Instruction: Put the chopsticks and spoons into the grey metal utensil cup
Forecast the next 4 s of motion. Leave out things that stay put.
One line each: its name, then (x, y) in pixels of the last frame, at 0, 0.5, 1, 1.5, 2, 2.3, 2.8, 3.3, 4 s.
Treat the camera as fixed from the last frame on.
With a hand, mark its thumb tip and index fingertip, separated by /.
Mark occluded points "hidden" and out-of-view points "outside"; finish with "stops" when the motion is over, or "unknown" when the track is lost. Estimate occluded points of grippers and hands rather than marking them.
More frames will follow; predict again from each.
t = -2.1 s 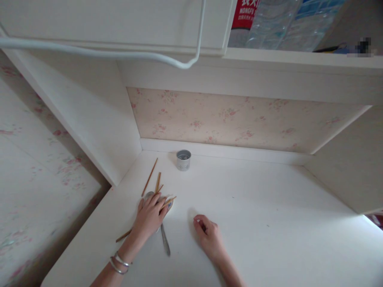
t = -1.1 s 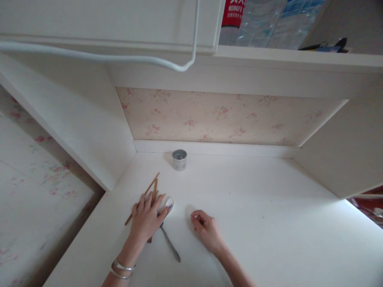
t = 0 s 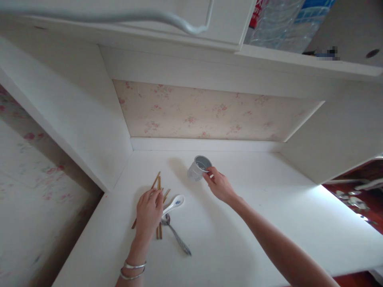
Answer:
grey metal utensil cup: (199, 168) (224, 201) stops
wooden chopstick: hidden hidden hidden hidden (149, 229) (167, 177) (223, 171) (222, 182) (222, 183)
left hand: (162, 194)/(163, 191) (156, 206)/(154, 203) (143, 229)/(142, 231) (156, 216)/(155, 215) (158, 205)/(153, 209) (175, 185)/(167, 182) (228, 174)/(224, 173) (226, 188)/(220, 180) (231, 215)/(218, 191)
right hand: (205, 174)/(205, 172) (233, 211)/(230, 208) (239, 217)/(237, 211) (233, 225)/(230, 220) (235, 223)/(231, 222) (235, 221)/(232, 220) (236, 221)/(233, 220) (235, 221)/(232, 222) (167, 249)/(167, 244)

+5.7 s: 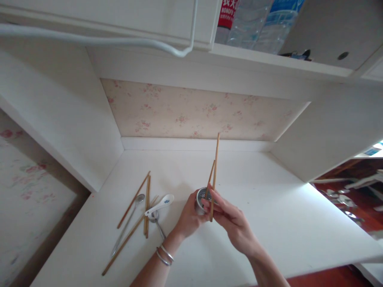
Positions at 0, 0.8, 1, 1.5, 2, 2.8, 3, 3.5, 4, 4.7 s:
wooden chopstick: (215, 177) (222, 172) (210, 184) (209, 184) (209, 186) (212, 187) stops
wooden chopstick: (130, 236) (130, 236) (130, 236) (130, 236) (130, 236) (130, 232) (128, 231) (141, 188) (206, 175) (205, 186)
right hand: (214, 210)/(209, 191) (214, 181)/(211, 180) (211, 185)/(209, 183) (206, 181)/(203, 179) (211, 187)/(208, 179) (206, 215)/(208, 192) (207, 218)/(209, 194) stops

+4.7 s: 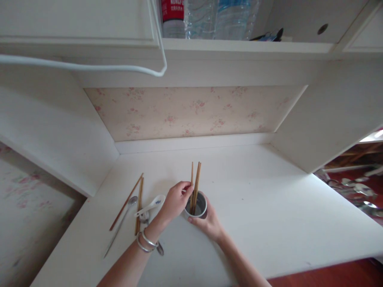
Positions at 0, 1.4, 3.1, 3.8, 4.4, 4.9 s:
grey metal utensil cup: (196, 205) (187, 206) hidden hidden (185, 214) (185, 215)
wooden chopstick: (196, 188) (183, 189) hidden hidden hidden hidden
wooden chopstick: (197, 188) (185, 188) hidden hidden hidden hidden
wooden chopstick: (192, 185) (180, 190) hidden hidden hidden hidden
darker wooden chopstick: (127, 201) (127, 201) (123, 205) (103, 193) (213, 180) (197, 196)
right hand: (190, 219)/(194, 191) (183, 223)/(185, 192) (125, 194)/(126, 189) (112, 183)/(105, 179) (220, 176)/(240, 163) (199, 193)/(197, 185)

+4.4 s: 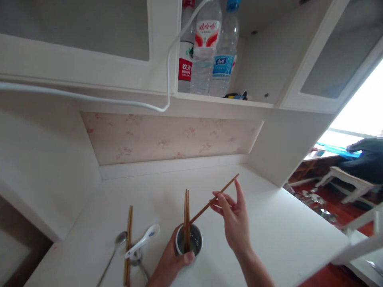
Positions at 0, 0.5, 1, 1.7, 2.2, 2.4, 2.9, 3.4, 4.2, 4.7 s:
grey metal utensil cup: (189, 241) (188, 242) (189, 243) (193, 243) (192, 248) (192, 248) (192, 248) (193, 248) (194, 246) (195, 247)
darker wooden chopstick: (213, 199) (199, 219) (192, 220) (191, 222) (192, 228) stops
wooden chopstick: (127, 245) (127, 245) (127, 245) (127, 245) (127, 245) (130, 240) (129, 241) (134, 227) (184, 205) (188, 220)
left hand: (191, 252)/(190, 224) (192, 257)/(190, 224) (193, 257)/(191, 224) (192, 259)/(189, 223) (132, 232)/(129, 242) (132, 234)/(127, 246) (132, 232)/(127, 244) (138, 221)/(132, 234) (188, 209)/(186, 215) (189, 224)/(189, 228)
right hand: (221, 194)/(233, 181) (201, 214)/(198, 206) (194, 216)/(190, 226) (194, 268)/(194, 219) (188, 271)/(191, 230) stops

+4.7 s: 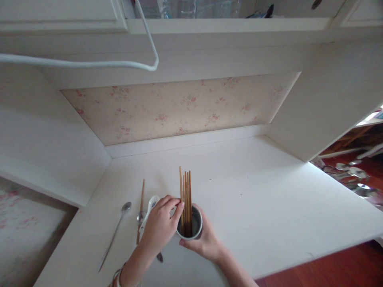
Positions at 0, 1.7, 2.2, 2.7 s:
grey metal utensil cup: (190, 222) (188, 208) (187, 209) hidden
darker wooden chopstick: (190, 203) (188, 187) (188, 189) hidden
wooden chopstick: (182, 199) (178, 188) (178, 190) hidden
wooden chopstick: (141, 210) (141, 210) (135, 199) (126, 180)
left hand: (182, 203)/(183, 206) (182, 212)/(183, 199) (186, 224)/(177, 194) unknown
right hand: (181, 245)/(188, 205) (130, 206)/(131, 200) unknown

